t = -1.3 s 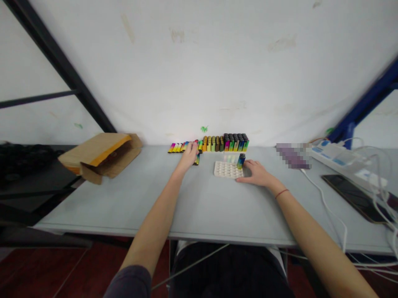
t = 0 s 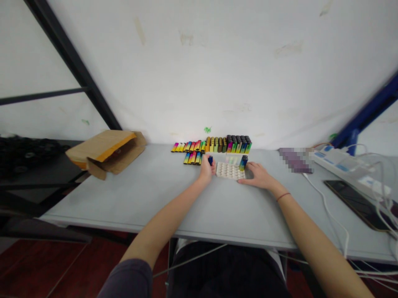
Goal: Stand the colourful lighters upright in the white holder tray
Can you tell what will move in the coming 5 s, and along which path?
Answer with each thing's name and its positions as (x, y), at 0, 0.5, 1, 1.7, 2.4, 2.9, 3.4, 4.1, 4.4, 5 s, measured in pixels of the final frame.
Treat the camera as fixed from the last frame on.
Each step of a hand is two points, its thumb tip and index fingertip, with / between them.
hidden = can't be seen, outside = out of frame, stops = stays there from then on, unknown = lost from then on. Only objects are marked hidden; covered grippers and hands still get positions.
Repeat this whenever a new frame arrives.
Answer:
blue gradient lighter: (210, 161) (215, 155) (241, 163) (242, 166) stops
blue gradient lighter: (187, 158) (187, 158) (187, 158) (187, 158) (185, 156) (184, 156) (192, 155) (206, 155) (207, 155) (219, 157)
left hand: (208, 151)/(210, 163) (219, 153)/(218, 156) (246, 167)/(245, 164) (242, 169)/(244, 162) (187, 155)/(185, 156) (184, 158)/(184, 157) (202, 139)/(202, 143) (201, 146)/(206, 158) (202, 144)/(207, 159) (220, 149)/(220, 155)

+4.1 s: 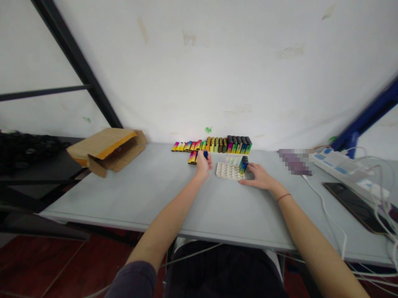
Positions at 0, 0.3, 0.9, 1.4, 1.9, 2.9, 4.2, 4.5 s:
blue gradient lighter: (206, 155) (207, 155) (219, 157) (241, 169) stops
red gradient lighter: (191, 156) (191, 156) (191, 156) (191, 156) (191, 156) (192, 151) (205, 155) (205, 156)
left hand: (201, 146)/(206, 158) (203, 144)/(207, 159) (220, 150)/(220, 155) (242, 170)/(244, 167) (240, 168)/(242, 162) (192, 144)/(195, 145) (202, 145)/(206, 156) (200, 143)/(206, 157)

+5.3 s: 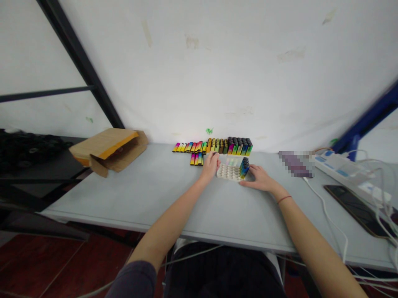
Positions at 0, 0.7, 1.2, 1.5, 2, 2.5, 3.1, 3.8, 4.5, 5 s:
red gradient lighter: (217, 156) (244, 171) (245, 174) stops
magenta gradient lighter: (193, 159) (193, 159) (193, 159) (191, 157) (189, 155) (187, 148) (207, 156) (206, 157) (209, 158) (228, 158)
left hand: (218, 149)/(219, 158) (246, 174)/(248, 169) (244, 174)/(245, 169) (206, 153)/(205, 154) (190, 157)/(192, 158) (188, 147)/(192, 151) (203, 142)/(208, 158) (201, 148)/(207, 159) (206, 147)/(211, 159) (232, 159)/(234, 158)

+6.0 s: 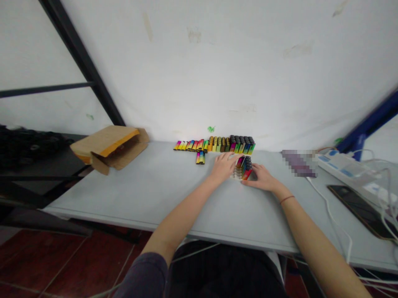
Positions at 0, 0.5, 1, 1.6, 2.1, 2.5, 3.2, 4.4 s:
blue gradient lighter: (198, 157) (201, 154) (196, 145) (206, 153) (208, 154) (210, 155) (220, 155) (240, 163)
left hand: (234, 162)/(242, 156) (204, 157)/(201, 157) (201, 145)/(200, 145) (202, 137)/(208, 153) unknown

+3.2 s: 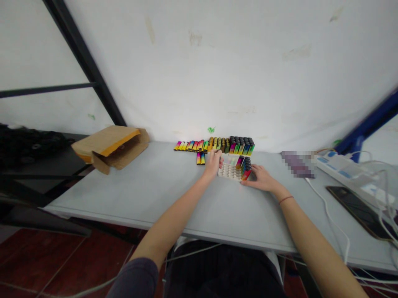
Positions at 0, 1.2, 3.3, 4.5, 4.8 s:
blue gradient lighter: (220, 156) (239, 163) stops
magenta gradient lighter: (199, 158) (199, 158) (202, 146) (207, 156) (206, 155)
left hand: (220, 146)/(222, 155) (240, 165)/(242, 161) (205, 142)/(206, 151) (203, 150)/(207, 158) (202, 149)/(207, 156)

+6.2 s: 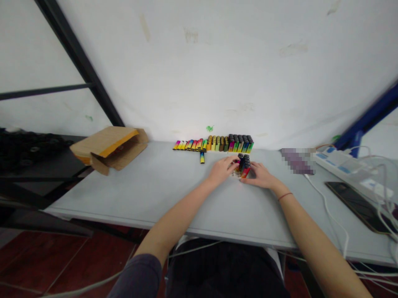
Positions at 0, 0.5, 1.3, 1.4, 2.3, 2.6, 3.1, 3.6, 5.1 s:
blue gradient lighter: (202, 157) hidden hidden hidden (205, 152) (207, 153) (218, 157) (238, 165) (239, 168)
left hand: (238, 164)/(240, 161) (213, 152)/(216, 151) unknown

